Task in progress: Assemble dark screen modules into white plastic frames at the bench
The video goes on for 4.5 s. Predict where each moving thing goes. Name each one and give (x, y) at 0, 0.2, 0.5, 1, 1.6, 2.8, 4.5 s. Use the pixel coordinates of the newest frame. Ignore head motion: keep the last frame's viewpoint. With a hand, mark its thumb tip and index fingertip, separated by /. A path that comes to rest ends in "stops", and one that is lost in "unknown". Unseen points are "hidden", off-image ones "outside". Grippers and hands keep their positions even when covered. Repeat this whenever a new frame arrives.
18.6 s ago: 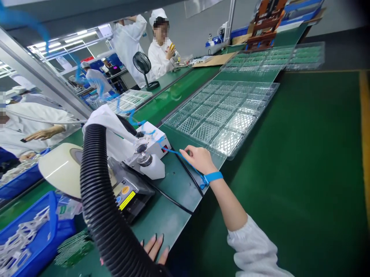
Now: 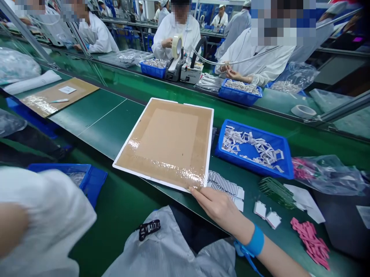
small craft knife with a pale handle: (197, 189) (197, 189) (195, 189) (198, 191) (210, 193) (208, 188) (218, 116)
right hand: (202, 196)/(191, 189) (204, 196)/(192, 189) (202, 194)/(192, 187) (206, 196)/(195, 189) (223, 197)/(205, 191) (208, 184)/(205, 175) (213, 112)/(215, 112)

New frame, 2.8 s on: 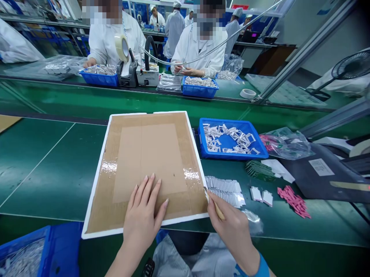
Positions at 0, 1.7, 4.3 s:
small craft knife with a pale handle: (216, 206) (192, 118) (178, 111)
left hand: (164, 200)/(162, 180) (161, 194)/(159, 175) (161, 194)/(155, 175)
right hand: (214, 201)/(207, 192) (187, 115)/(188, 114) (178, 109)/(173, 113)

